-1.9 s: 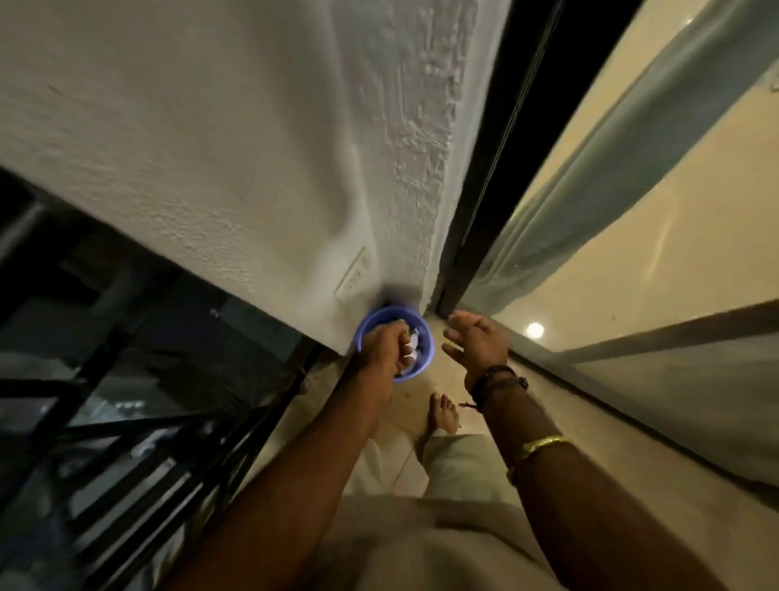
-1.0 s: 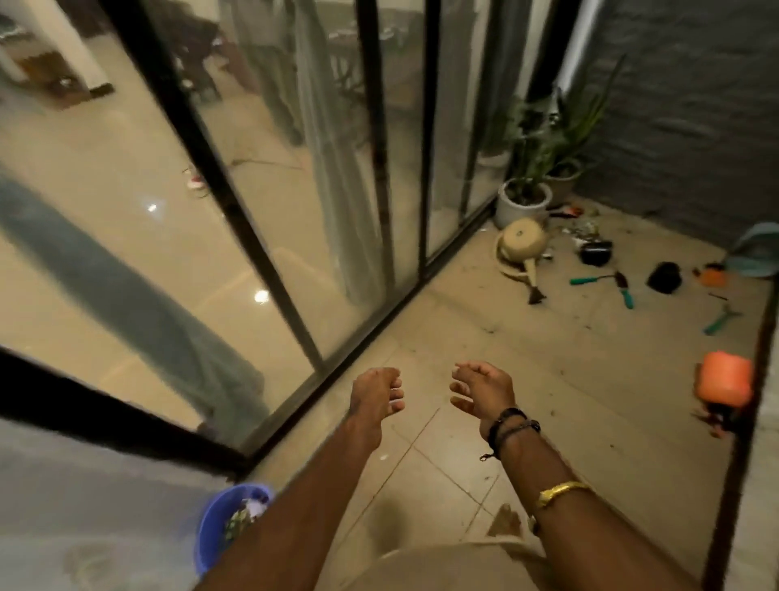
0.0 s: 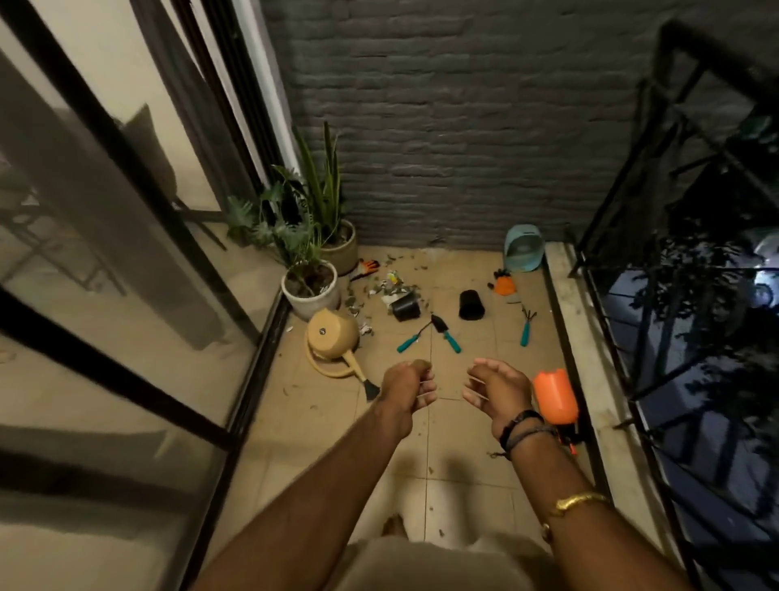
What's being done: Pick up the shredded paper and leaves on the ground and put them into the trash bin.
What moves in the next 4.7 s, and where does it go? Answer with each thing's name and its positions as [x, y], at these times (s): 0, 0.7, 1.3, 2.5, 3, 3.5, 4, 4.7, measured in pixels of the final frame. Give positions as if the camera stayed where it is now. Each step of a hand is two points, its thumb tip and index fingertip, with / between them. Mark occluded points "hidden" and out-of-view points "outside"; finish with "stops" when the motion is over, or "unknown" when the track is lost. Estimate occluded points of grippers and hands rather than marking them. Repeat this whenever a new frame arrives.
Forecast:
handful of green leaves: [420, 266] [420, 266] [420, 266] [420, 266] [420, 266] [420, 266] [388, 262] [396, 275]
left hand: [428, 366]/[435, 370] [447, 224]/[454, 223] [408, 186]/[411, 182] [405, 266]/[407, 267] [401, 262]/[402, 257] [398, 264]/[399, 260] [387, 267]/[390, 263] [390, 270]/[393, 268]
right hand: [473, 371]/[473, 363] [481, 213]/[479, 211] [436, 167]/[434, 165] [414, 268]/[412, 271] [408, 256]/[404, 256] [401, 261]/[399, 261] [390, 259]/[388, 256] [392, 265]/[390, 268]

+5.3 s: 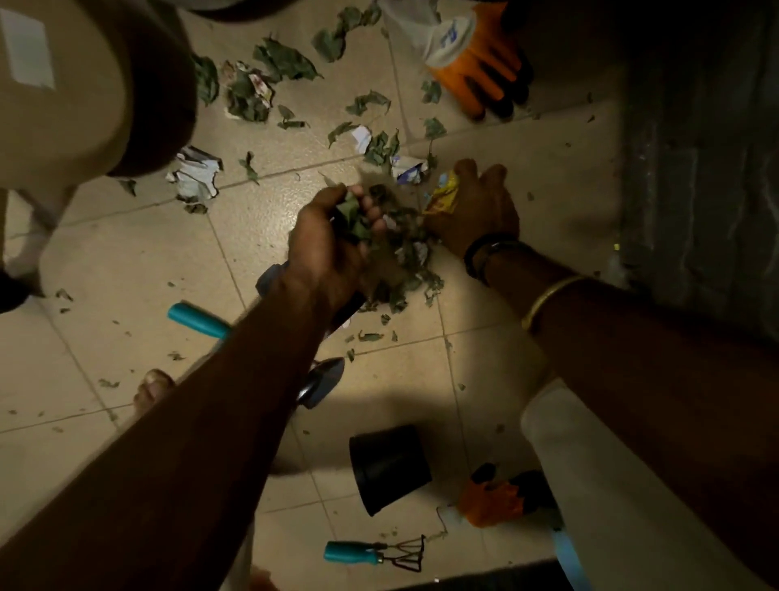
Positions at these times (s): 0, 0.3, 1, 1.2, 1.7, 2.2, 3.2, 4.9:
handful of green leaves: [353, 214] [283, 221] [249, 244] [252, 253] outside hidden hidden hidden
yellow wrapper with paper scraps and leaves: [443, 194] [445, 204] [360, 224] [392, 230] [340, 159] hidden hidden hidden
left hand: [348, 194]/[365, 194] [277, 194]/[287, 194] [245, 219]/[253, 218] [245, 227]/[252, 227] outside unknown
right hand: [429, 219]/[460, 172] [442, 208]/[439, 185] [365, 253]/[347, 222] [398, 226]/[402, 216] [265, 234]/[302, 169] unknown

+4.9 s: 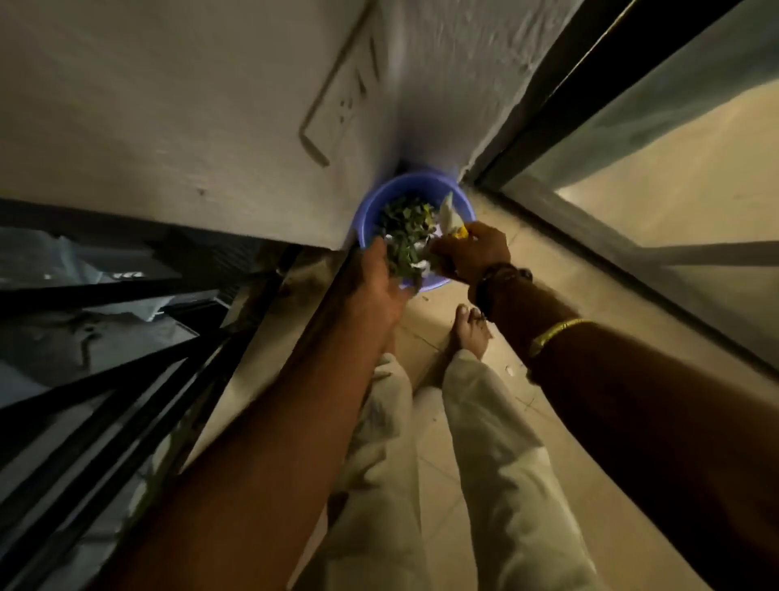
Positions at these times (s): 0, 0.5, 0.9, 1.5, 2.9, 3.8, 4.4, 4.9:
yellow wrapper with paper scraps and leaves: [450, 227] [474, 207] hidden hidden hidden hidden hidden hidden
right hand: [427, 245]/[441, 235] [505, 227]/[508, 216] outside outside outside outside outside outside

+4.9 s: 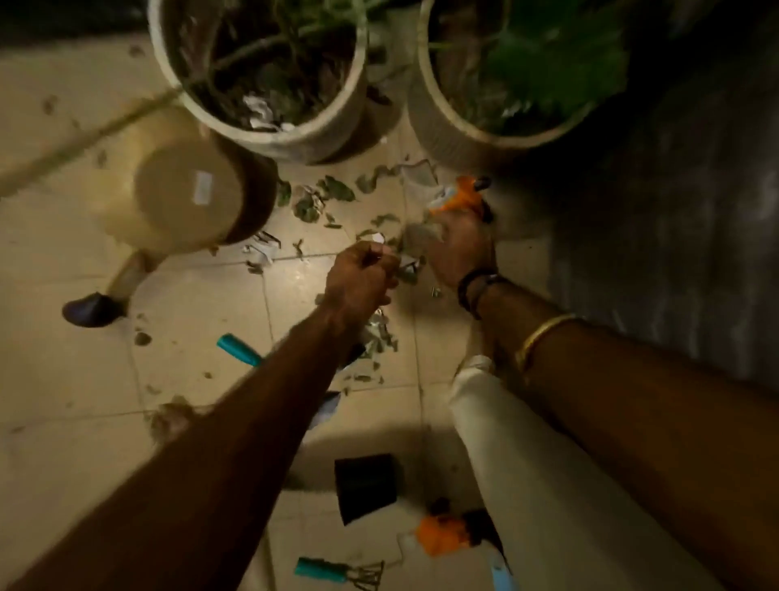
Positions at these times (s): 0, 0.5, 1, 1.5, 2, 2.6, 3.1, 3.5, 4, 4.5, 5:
orange and grey gardening glove: [455, 195] [488, 198] [517, 218] stops
bunch of leaves and white paper scraps: [396, 250] [396, 250] [396, 250] [386, 242] [387, 252] [396, 251] [327, 285] [339, 279] [304, 285] [259, 285] [246, 297]
clump of leaves and printed paper scraps: [314, 200] [314, 200] [314, 200] [314, 200] [314, 200] [314, 200] [314, 200] [314, 200] [314, 200] [293, 208] [268, 241]
left hand: [390, 257]/[396, 256] [416, 234]/[421, 234] [399, 246]/[403, 249] [358, 247]/[361, 249] [350, 253]/[353, 253] [383, 236]/[388, 240] [324, 255]/[348, 259] [331, 251]/[347, 258] [303, 254]/[306, 267] [255, 254]/[251, 273] [238, 268]/[239, 278]
right hand: [416, 231]/[425, 237] [450, 241]/[459, 212] [449, 229]/[436, 198] [408, 212]/[393, 182] [400, 256]/[395, 227] [393, 242]/[391, 244] [332, 278]/[326, 278] [394, 276]/[394, 268] [401, 281]/[398, 272] [296, 214]/[308, 193] [254, 248]/[275, 215]

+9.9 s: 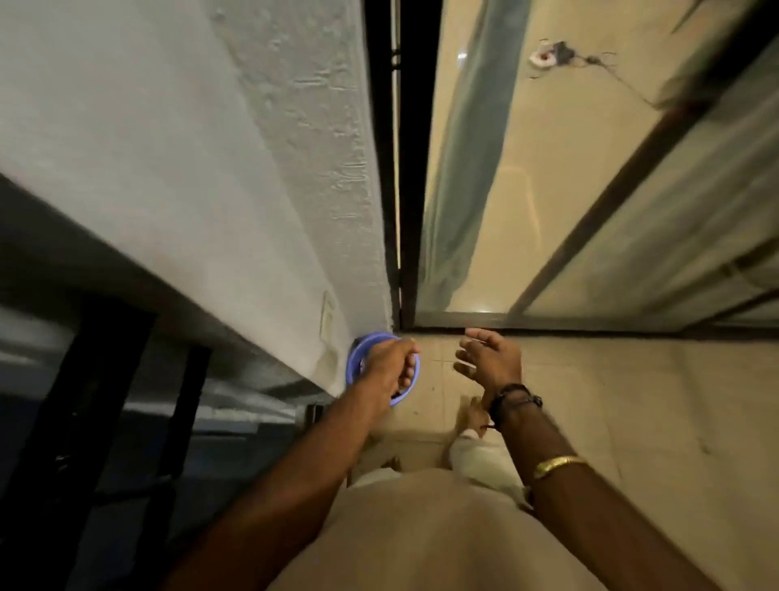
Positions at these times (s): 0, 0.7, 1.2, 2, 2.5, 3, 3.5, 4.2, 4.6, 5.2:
left hand: [417, 349]/[416, 358] [762, 522]/[765, 531] outside outside outside outside outside outside outside outside
right hand: [466, 347]/[464, 337] outside outside outside outside outside outside outside outside outside

